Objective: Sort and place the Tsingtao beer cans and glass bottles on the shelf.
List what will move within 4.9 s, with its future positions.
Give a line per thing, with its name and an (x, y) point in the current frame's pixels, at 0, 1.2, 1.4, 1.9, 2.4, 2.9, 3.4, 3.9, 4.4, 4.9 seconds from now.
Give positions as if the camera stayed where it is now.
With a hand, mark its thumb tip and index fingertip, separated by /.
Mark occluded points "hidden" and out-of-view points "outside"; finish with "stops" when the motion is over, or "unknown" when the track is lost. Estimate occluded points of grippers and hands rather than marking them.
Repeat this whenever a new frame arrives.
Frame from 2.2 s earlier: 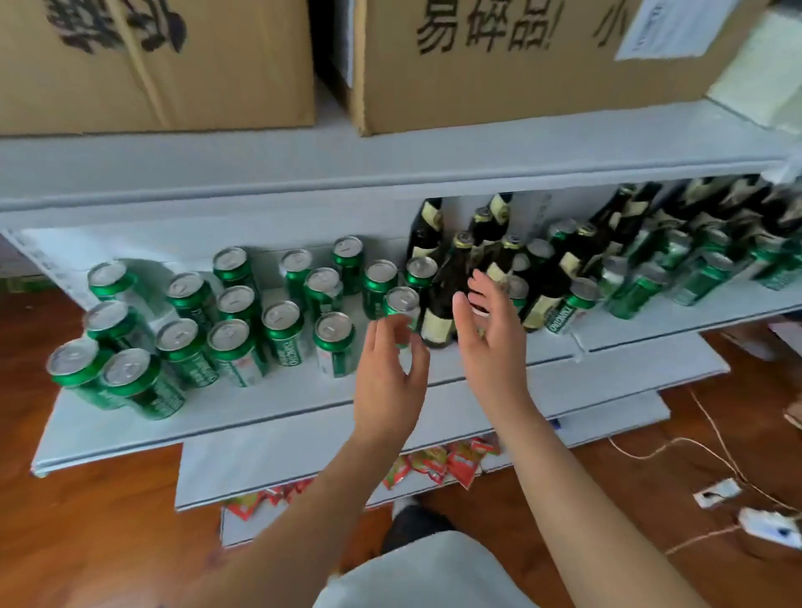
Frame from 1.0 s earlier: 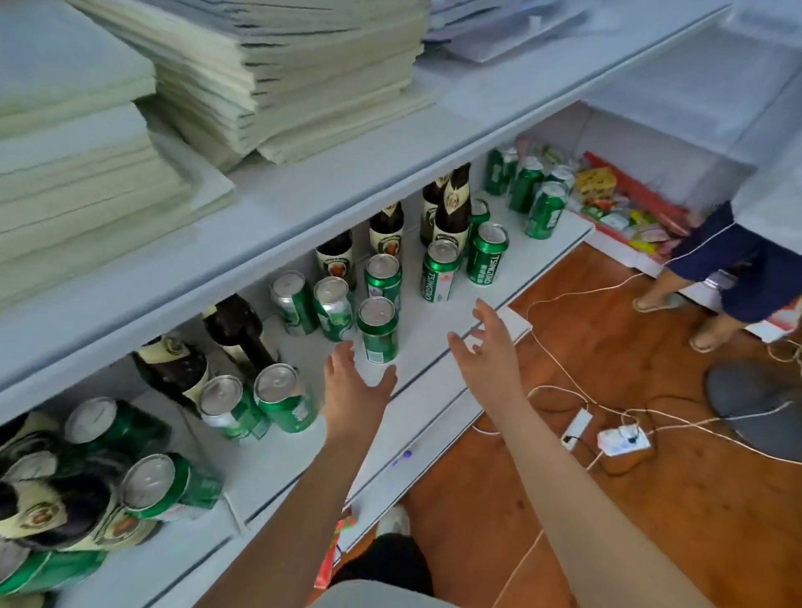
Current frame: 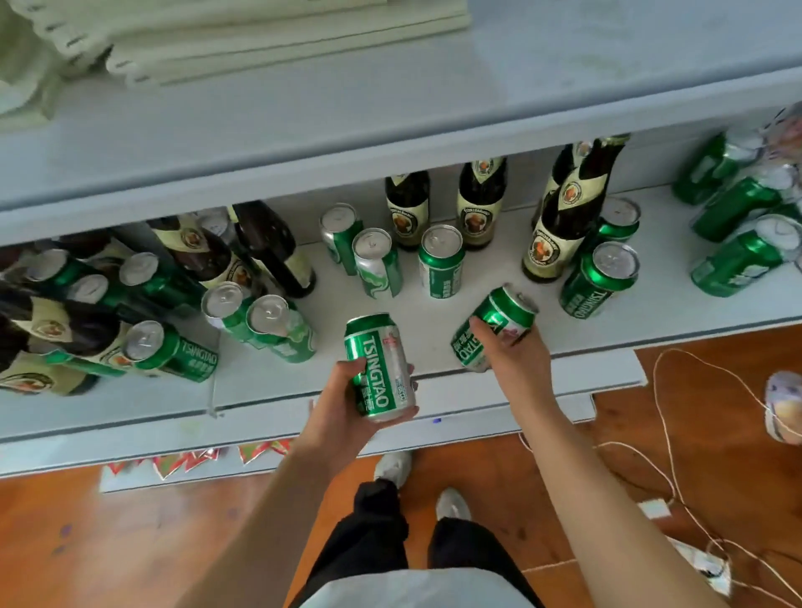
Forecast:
green Tsingtao can: (380, 367) outside outside outside outside stops
green Tsingtao can: (494, 326) outside outside outside stops
green Tsingtao can: (169, 350) (169, 350) (169, 350) (169, 350) (169, 350) (169, 350) (169, 350) (188, 365) (204, 368) (230, 398)
green Tsingtao can: (441, 259) (441, 259) (441, 259) (441, 259) (441, 259) (441, 259) (441, 259) (441, 259) (441, 259) (431, 280)
left hand: (372, 363)/(396, 355) outside outside outside outside outside (158, 388)/(116, 330) (189, 391)/(162, 344) (167, 356)/(178, 336) (187, 375)/(236, 366)
right hand: (474, 320)/(493, 310) outside outside outside outside outside (185, 476)/(238, 427) (233, 426)/(269, 385) (394, 308)/(443, 284) (403, 278)/(440, 257)

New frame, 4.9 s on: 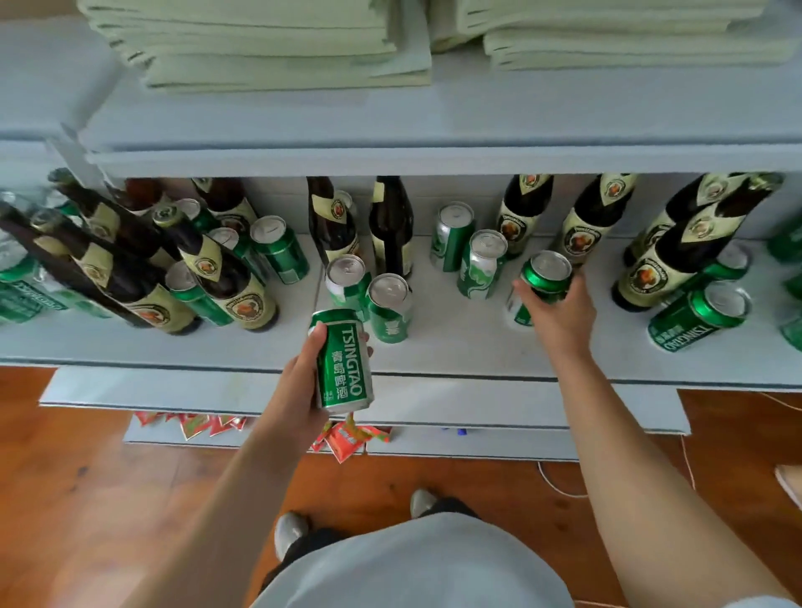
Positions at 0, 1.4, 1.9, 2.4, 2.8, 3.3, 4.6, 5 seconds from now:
green Tsingtao can: (341, 360) outside outside outside outside outside hidden outside
green Tsingtao can: (539, 286) outside outside outside outside stops
left hand: (323, 329)/(352, 331) outside outside outside outside outside outside (49, 303)/(39, 281)
right hand: (517, 280)/(550, 267) outside outside outside outside outside (155, 306)/(162, 260) (174, 315)/(195, 271)

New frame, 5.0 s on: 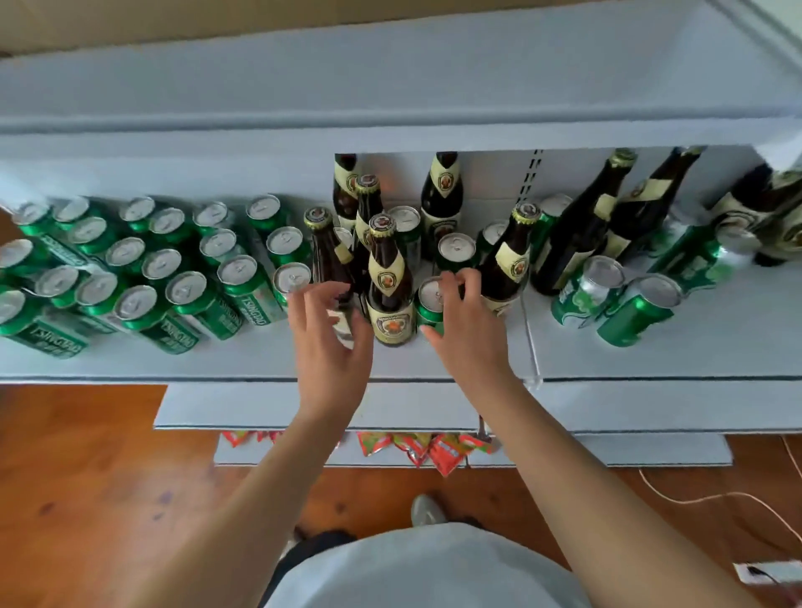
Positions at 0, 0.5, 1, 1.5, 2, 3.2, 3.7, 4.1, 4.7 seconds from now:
green Tsingtao can: (432, 305) (443, 331) (249, 338) outside outside (65, 316) stops
brown glass beer bottle: (332, 273) (332, 273) (332, 273) (332, 273) (332, 273) (332, 273) (335, 270) (365, 278) (365, 279)
brown glass beer bottle: (388, 283) (388, 283) (388, 283) (388, 283) (388, 283) (388, 283) (384, 276) (417, 267) (421, 269)
left hand: (354, 314)/(345, 291) (430, 343)/(426, 324) (266, 382)/(233, 331) (9, 369)/outside (52, 315)/(51, 325) (58, 297)/(46, 275) (352, 292)/(334, 245) (389, 293)/(360, 258) (380, 302)/(346, 277)
right hand: (424, 324)/(449, 277) (449, 313)/(451, 289) (223, 352)/(245, 280) outside outside (127, 270)/(139, 251) (348, 296)/(398, 252) (391, 292)/(432, 244) (499, 242)/(485, 232)

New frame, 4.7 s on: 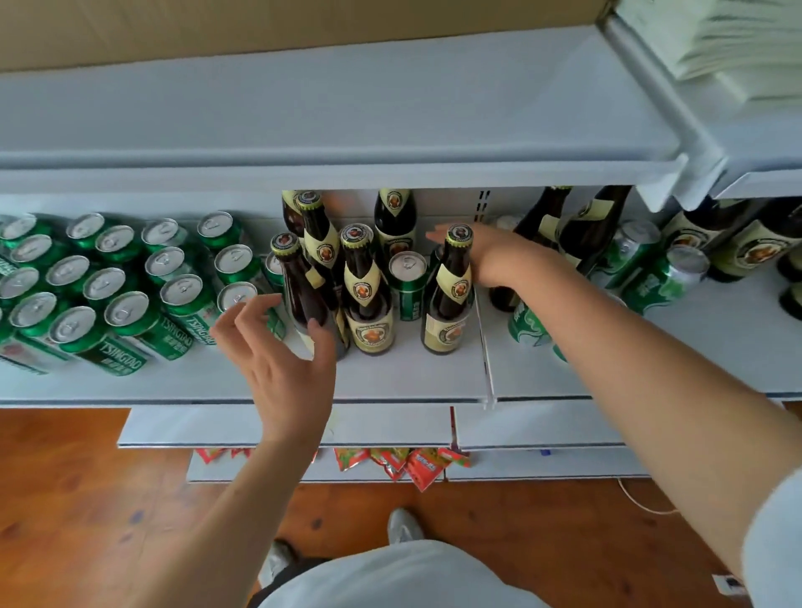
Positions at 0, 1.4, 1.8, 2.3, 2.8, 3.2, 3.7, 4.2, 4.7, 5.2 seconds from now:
green Tsingtao can: hidden (559, 336) (214, 345) outside outside stops
green Tsingtao can: (407, 283) (407, 283) (407, 283) (407, 283) (407, 283) (407, 283) (407, 283) (407, 283) (393, 282) (418, 355)
brown glass beer bottle: (308, 298) (308, 298) (308, 298) (308, 298) (308, 298) (308, 298) (318, 289) (369, 307) (331, 301) (375, 285)
brown glass beer bottle: (366, 292) (366, 292) (366, 292) (366, 292) (366, 292) (366, 292) (369, 287) (478, 289) (492, 287) (492, 287)
brown glass beer bottle: (449, 292) (474, 245) hidden hidden hidden hidden (463, 243) stops
left hand: (315, 326)/(277, 301) (479, 306)/(465, 254) (254, 391)/(200, 333) outside outside (82, 313)/(87, 290) (334, 332)/(305, 308) (388, 349)/(359, 314) (354, 341)/(325, 317) (388, 325)/(360, 302)
right hand: (448, 262)/(437, 250) (556, 369)/(577, 296) (163, 394)/(197, 302) outside outside (158, 318)/(180, 298) (340, 308)/(380, 270) (447, 310)/(486, 277) (382, 298)/(399, 244) (408, 364)/(436, 317)

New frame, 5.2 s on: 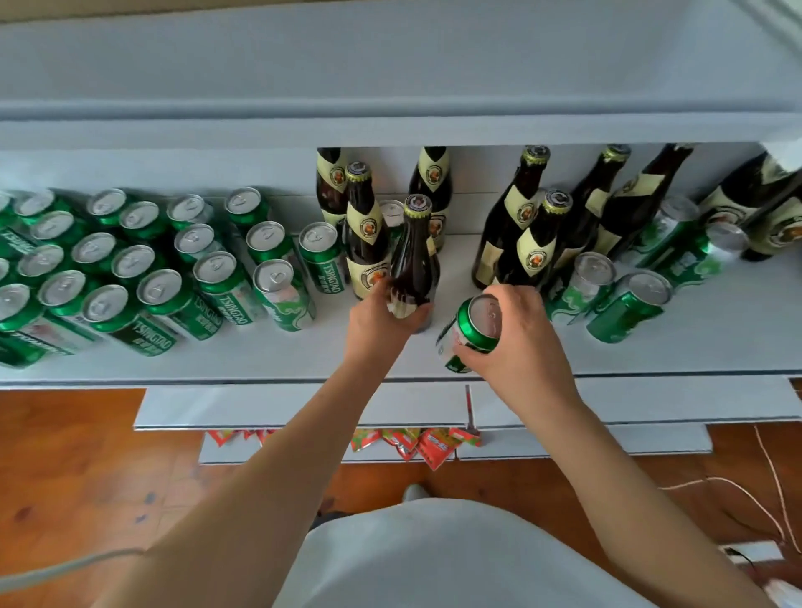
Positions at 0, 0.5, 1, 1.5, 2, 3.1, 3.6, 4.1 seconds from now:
green Tsingtao can: (469, 332) (386, 330) (139, 352) (83, 341) (119, 350) (212, 322) stops
green Sprite can: (283, 293) (283, 293) (283, 293) (277, 290) (310, 298) (408, 321) (425, 311) (425, 311)
green Tsingtao can: (322, 257) (322, 257) (322, 257) (322, 257) (322, 257) (329, 248) (251, 204) (191, 252)
brown glass beer bottle: (412, 263) (453, 252) stops
left hand: (428, 304)/(396, 281) (342, 367)/(355, 317) (179, 366)/(142, 350) (121, 355)/(82, 345) (154, 368)/(118, 358) (337, 265)/(314, 224) (253, 212)/(223, 171) (194, 265)/(149, 220)
right hand: (456, 342)/(484, 295) (369, 355)/(398, 285) (169, 339)/(187, 289) (227, 295)/(239, 261) (268, 310)/(295, 270) (367, 318)/(389, 287) (311, 289)/(318, 258) (293, 254)/(304, 265)

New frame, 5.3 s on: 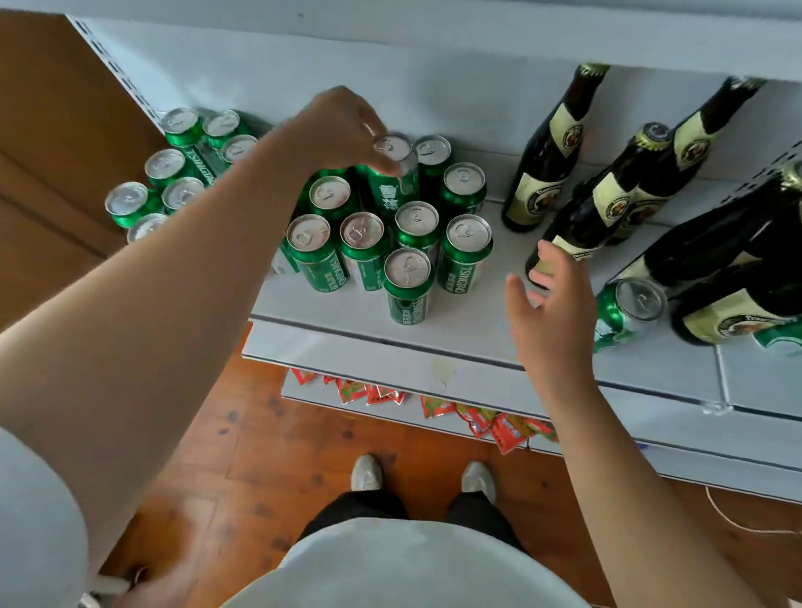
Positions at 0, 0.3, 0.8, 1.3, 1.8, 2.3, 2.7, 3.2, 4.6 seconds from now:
green Tsingtao can: (409, 285) (409, 285) (410, 291) (412, 245) stops
green Sprite can: (392, 173) (420, 149) (515, 309) (512, 279) (517, 269) stops
green Sprite can: (373, 159) (373, 159) (373, 159) (373, 159) (377, 131) (428, 233) (448, 286) (438, 255) (487, 272)
left hand: (401, 178)/(384, 146) (433, 115)/(433, 106) (419, 307)/(432, 249) (411, 198)/(403, 160) (384, 138)/(368, 103) (383, 204)/(377, 166) (384, 271)/(357, 203) (392, 257)/(355, 189) (669, 239)/(650, 185)
right hand: (515, 271)/(540, 241) (459, 195)/(511, 142) (487, 304)/(538, 282) (482, 275)/(561, 248) (501, 267)/(527, 238) (400, 250)/(454, 211) (418, 297)/(471, 274) (407, 264)/(469, 242) (727, 274)/(713, 251)

